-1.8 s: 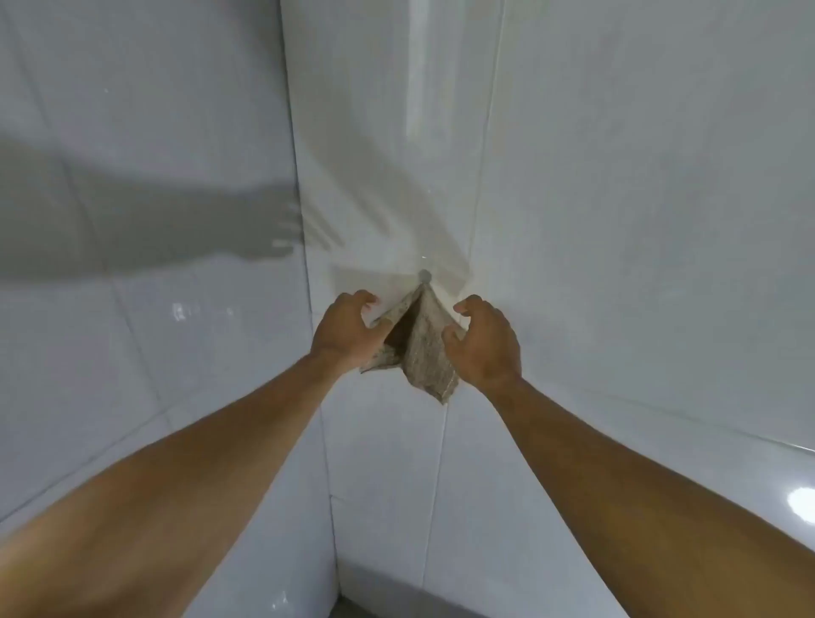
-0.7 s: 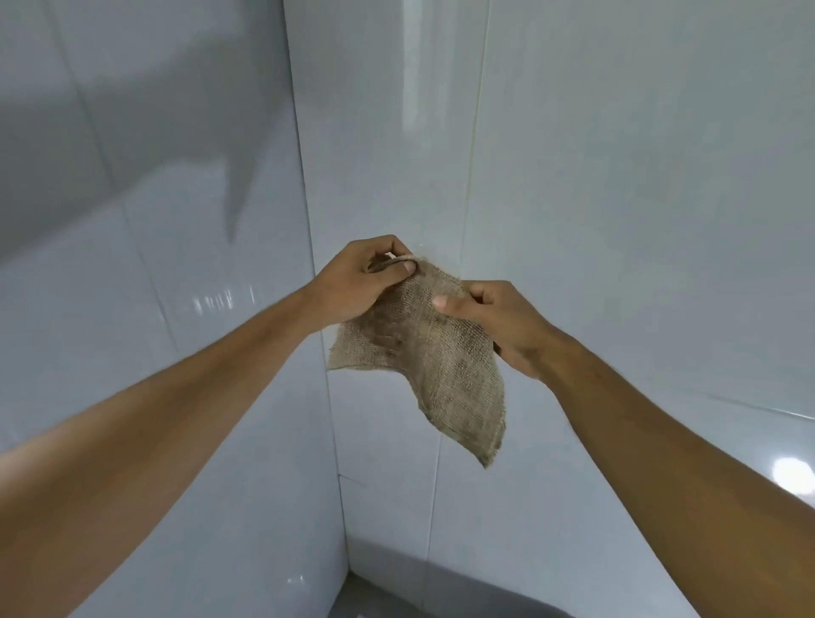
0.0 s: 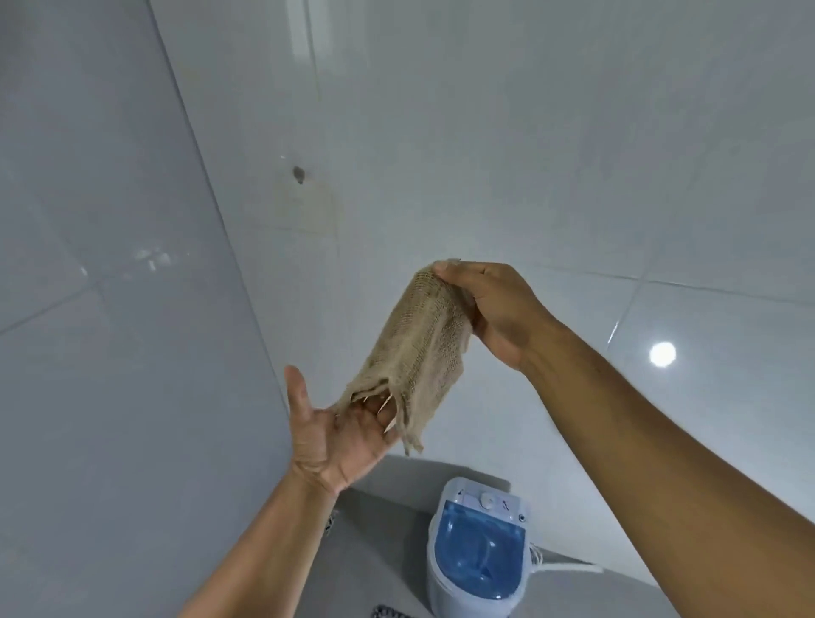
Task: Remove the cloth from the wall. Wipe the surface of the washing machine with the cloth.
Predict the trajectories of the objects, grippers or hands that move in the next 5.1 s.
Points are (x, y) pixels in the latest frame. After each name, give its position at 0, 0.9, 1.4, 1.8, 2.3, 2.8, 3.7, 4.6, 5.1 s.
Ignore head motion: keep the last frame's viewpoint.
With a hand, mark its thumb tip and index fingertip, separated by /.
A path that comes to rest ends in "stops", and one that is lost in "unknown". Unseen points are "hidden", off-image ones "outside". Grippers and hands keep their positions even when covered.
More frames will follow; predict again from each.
beige woven cloth: (415, 350) (499, 478) (511, 555) (497, 584) (553, 579) (554, 551) (524, 531) (514, 582) (502, 601)
left hand: (304, 366)/(396, 360) (472, 476)/(481, 439) (477, 522)/(483, 519) (489, 543)/(494, 539) (453, 563)/(458, 552) (468, 574)/(475, 550) stops
right hand: (435, 269)/(423, 279) (526, 499)/(525, 448) (518, 561)/(514, 548) (509, 588)/(495, 573) (569, 585)/(560, 562) (569, 555)/(565, 538) (513, 542)/(528, 523) (498, 593)/(523, 577) (472, 596)/(504, 598)

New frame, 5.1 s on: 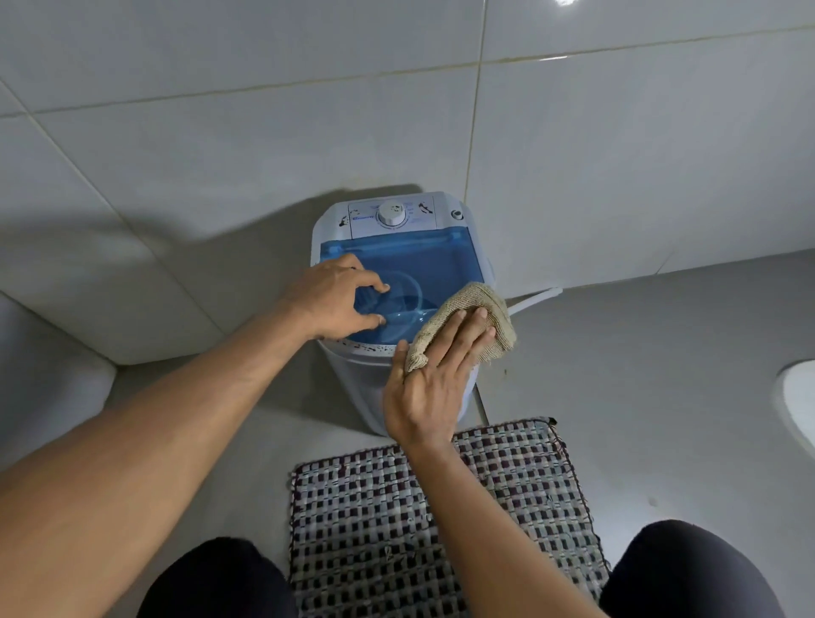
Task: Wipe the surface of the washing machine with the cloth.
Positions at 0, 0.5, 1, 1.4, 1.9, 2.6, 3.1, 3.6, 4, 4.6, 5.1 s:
beige woven cloth: (463, 319) (411, 334) (354, 351) (344, 367) (325, 398) (343, 339) (323, 313) (321, 263) (320, 231) (354, 198) (363, 225)
left hand: (386, 321)/(384, 286) (375, 289)/(385, 287) (354, 268)/(361, 275) (306, 357)/(300, 331) (320, 400)/(309, 383) (393, 383)/(345, 338) (361, 344)/(318, 309) (326, 284)/(313, 257) (323, 253)/(320, 226) (351, 218)/(356, 190) (357, 241)/(369, 237)

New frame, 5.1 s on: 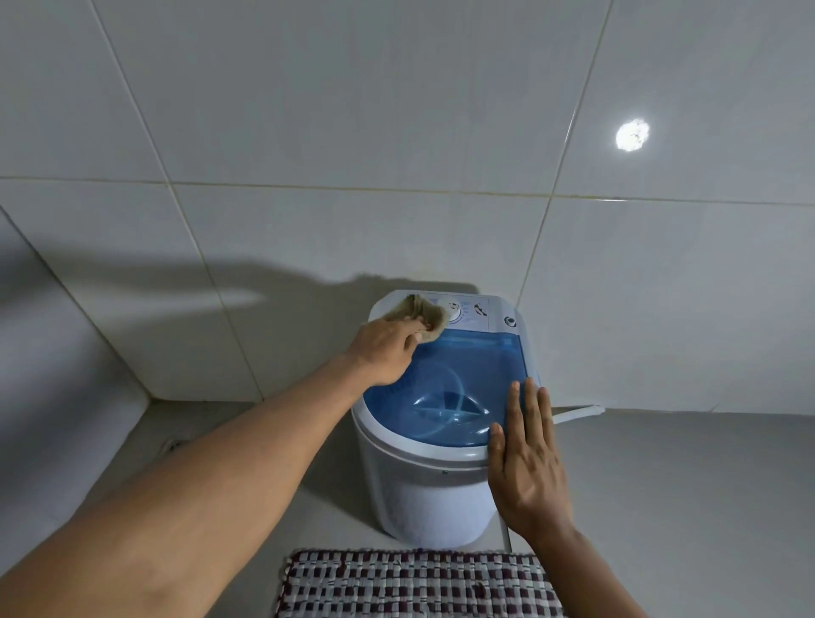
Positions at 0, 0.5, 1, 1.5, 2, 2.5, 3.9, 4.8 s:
beige woven cloth: (422, 316) (438, 340) (491, 350) (505, 253) (459, 299) (470, 321) (394, 340) (445, 360)
left hand: (413, 330)/(424, 328) (417, 322)/(433, 319) (444, 336)/(444, 329) (412, 458)/(404, 405) (413, 450)/(403, 405) (416, 451)/(404, 407) stops
right hand: (500, 425)/(521, 385) (503, 419)/(524, 380) (497, 344)/(484, 335) (511, 270)/(511, 258) (474, 318)/(464, 287) (485, 326)/(476, 329) (373, 358)/(359, 328) (410, 367)/(419, 330)

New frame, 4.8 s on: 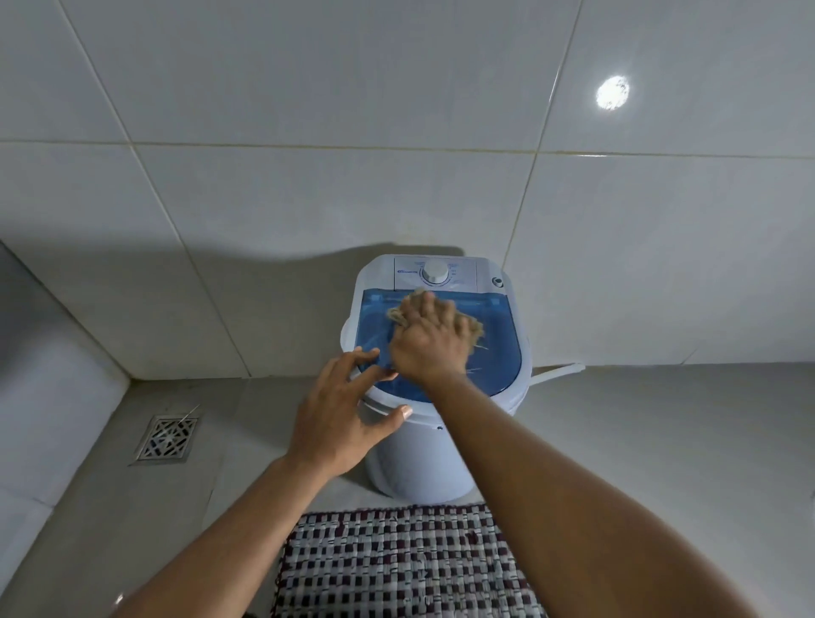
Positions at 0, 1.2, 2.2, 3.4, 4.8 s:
beige woven cloth: (436, 321) (488, 370) (443, 407) (473, 393) (475, 375)
left hand: (408, 411)/(394, 372) (390, 388)/(387, 360) (366, 367)/(345, 360) (399, 392)/(395, 385) (395, 397)/(393, 377)
right hand: (401, 330)/(408, 294) (464, 382)/(471, 348) (437, 435)/(417, 396) (449, 428)/(450, 377) (505, 354)/(491, 351)

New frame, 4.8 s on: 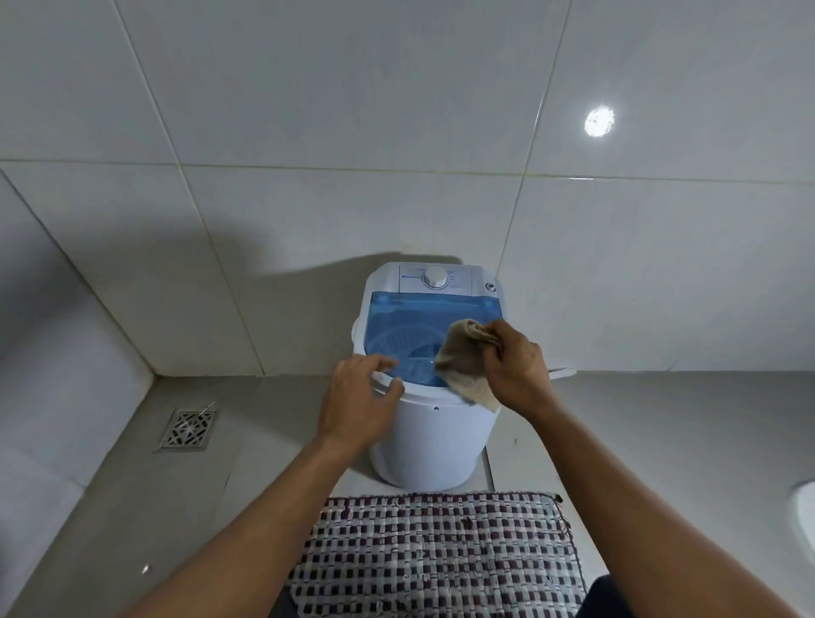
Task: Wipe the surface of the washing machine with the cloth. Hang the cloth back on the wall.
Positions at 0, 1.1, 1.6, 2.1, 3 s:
beige woven cloth: (466, 362) (400, 39) hidden hidden outside
left hand: (398, 378)/(396, 362) (337, 11)/(296, 12) unknown
right hand: (491, 344)/(480, 342) outside/(447, 3) unknown

